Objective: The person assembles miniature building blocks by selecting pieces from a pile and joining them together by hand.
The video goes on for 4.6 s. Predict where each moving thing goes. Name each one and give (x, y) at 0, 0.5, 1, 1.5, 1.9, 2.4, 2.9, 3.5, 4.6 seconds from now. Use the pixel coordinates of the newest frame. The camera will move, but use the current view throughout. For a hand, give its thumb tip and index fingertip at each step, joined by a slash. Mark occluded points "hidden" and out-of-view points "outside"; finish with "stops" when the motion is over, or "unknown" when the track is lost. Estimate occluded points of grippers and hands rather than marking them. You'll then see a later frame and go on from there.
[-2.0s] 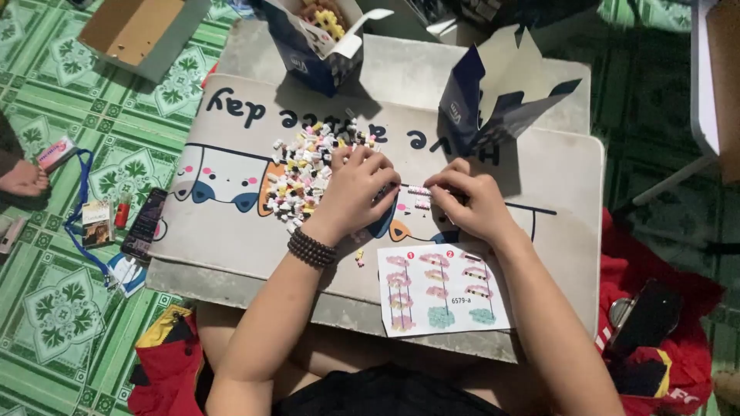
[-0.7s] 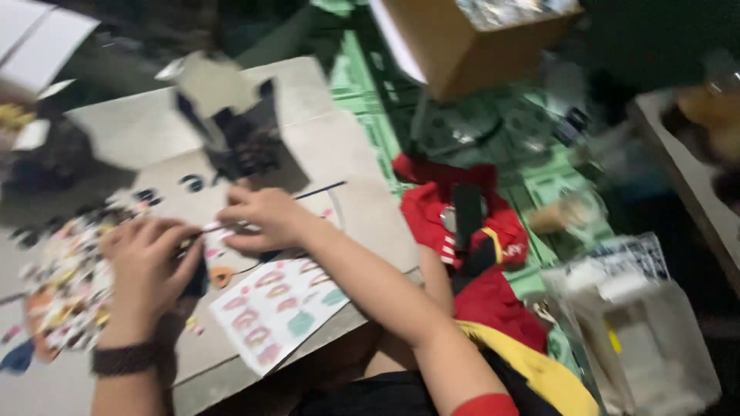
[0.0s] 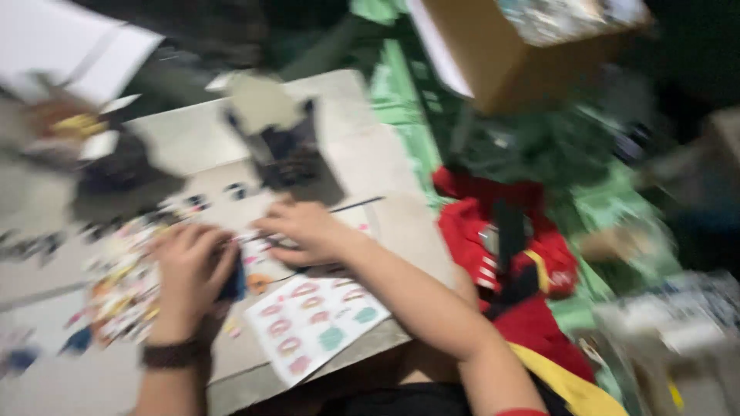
instruction sheet: (314, 324) (314, 324) (330, 312) (327, 342) (328, 335) stops
left hand: (236, 247)/(235, 238) (232, 247)/(224, 247) (325, 325)/(310, 295) (286, 342)/(282, 314) (225, 238)/(225, 223) (210, 248)/(219, 229) (229, 251)/(222, 250) (236, 250)/(229, 250) (204, 242)/(203, 245)

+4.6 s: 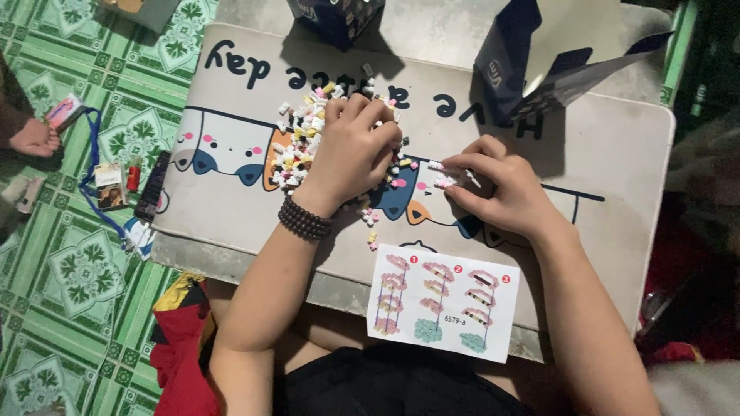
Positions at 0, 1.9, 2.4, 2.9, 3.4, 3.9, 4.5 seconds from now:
small white and pink block assembly: (441, 173) (433, 168) (437, 168) (440, 169) (445, 171) (425, 169) (429, 167)
right hand: (447, 191)/(443, 165) (433, 181)/(438, 163) (440, 181)/(441, 165) (443, 183)/(441, 165) (448, 183)/(445, 159) (431, 183)/(426, 158) (436, 182)/(432, 154)

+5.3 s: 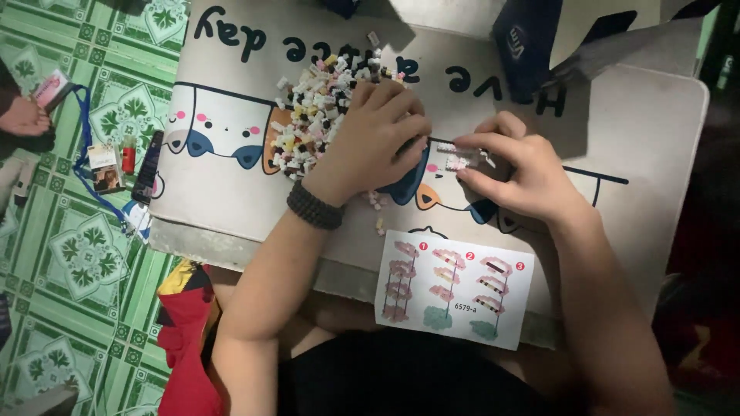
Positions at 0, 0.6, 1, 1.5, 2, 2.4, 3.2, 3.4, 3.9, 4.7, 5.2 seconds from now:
left hand: (427, 136)/(421, 138) (423, 132)/(421, 134) (399, 114)/(401, 107) (381, 132)/(389, 138) (352, 170)/(352, 168) (365, 183)/(366, 169) (442, 161)/(430, 157) (442, 157)/(431, 154) (440, 152)/(432, 150) (441, 147)/(432, 145) (446, 152)/(435, 152)

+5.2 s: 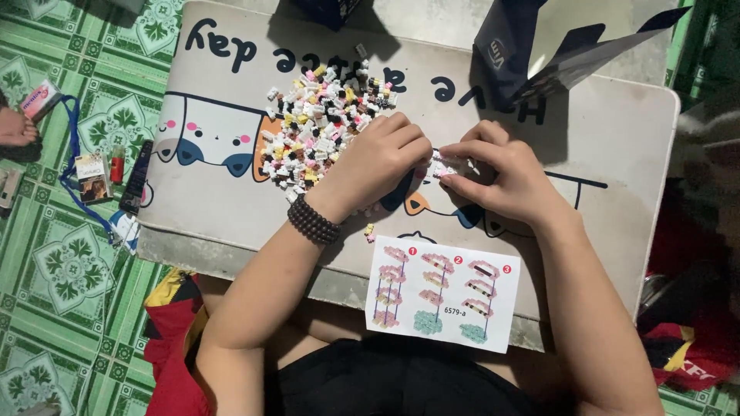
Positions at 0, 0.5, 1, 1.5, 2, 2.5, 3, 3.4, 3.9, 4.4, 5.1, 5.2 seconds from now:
left hand: (433, 159)/(423, 158) (433, 158)/(423, 157) (433, 157)/(424, 158) (430, 157)/(421, 160) (433, 157)/(424, 158) (434, 159)/(424, 160) (436, 166)/(433, 161) (435, 168)/(429, 166) (431, 167)/(429, 167) (430, 167)/(426, 166) (423, 157)/(426, 156) (396, 146)/(415, 140)
right hand: (444, 182)/(442, 154) (444, 182)/(443, 153) (444, 181)/(442, 153) (444, 182)/(443, 155) (443, 183)/(442, 154) (444, 182)/(442, 155) (446, 180)/(446, 159) (445, 179)/(444, 164) (445, 181)/(445, 169) stops

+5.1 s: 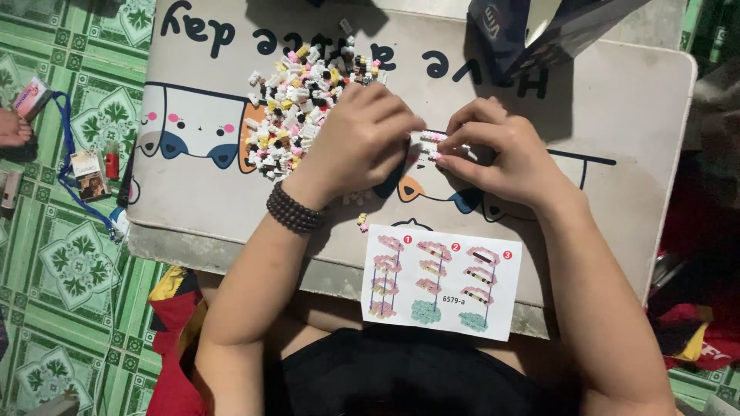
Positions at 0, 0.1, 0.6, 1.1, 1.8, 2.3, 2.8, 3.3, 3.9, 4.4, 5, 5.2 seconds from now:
left hand: (414, 139)/(417, 137) (384, 129)/(404, 121) (410, 133)/(401, 129) (395, 153)/(393, 144) (373, 133)/(381, 123) (350, 102)/(357, 97) (330, 83)/(338, 70) (387, 84)/(385, 84) (426, 157)/(419, 149) (425, 156)/(412, 152) (424, 147)/(417, 148) (427, 151)/(420, 148)
right hand: (442, 162)/(442, 150) (437, 162)/(442, 151) (437, 161)/(430, 140) (441, 161)/(433, 146) (438, 163)/(435, 146) (436, 166)/(429, 152) (434, 168)/(427, 154) (435, 166)/(428, 152) (454, 164)/(446, 138) (446, 166)/(440, 141) (443, 165)/(437, 142) (441, 173)/(434, 149)

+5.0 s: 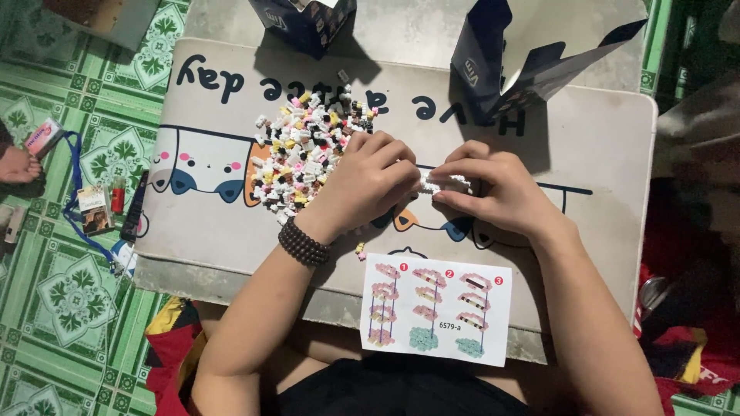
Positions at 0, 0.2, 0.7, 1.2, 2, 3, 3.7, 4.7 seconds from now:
small white and pink block assembly: (429, 185) (428, 190) (428, 190) (428, 191) (431, 197) stops
left hand: (417, 181)/(410, 182) (420, 185)/(414, 182) (421, 183)/(414, 181) (424, 185)/(408, 183) (413, 190)/(415, 181) (422, 197)/(411, 194) stops
right hand: (436, 198)/(429, 177) (433, 205)/(427, 184) (434, 203)/(431, 184) (434, 203)/(431, 186) (434, 210)/(429, 189) (431, 209)/(433, 198) (432, 208)/(431, 195) (432, 210)/(430, 193)

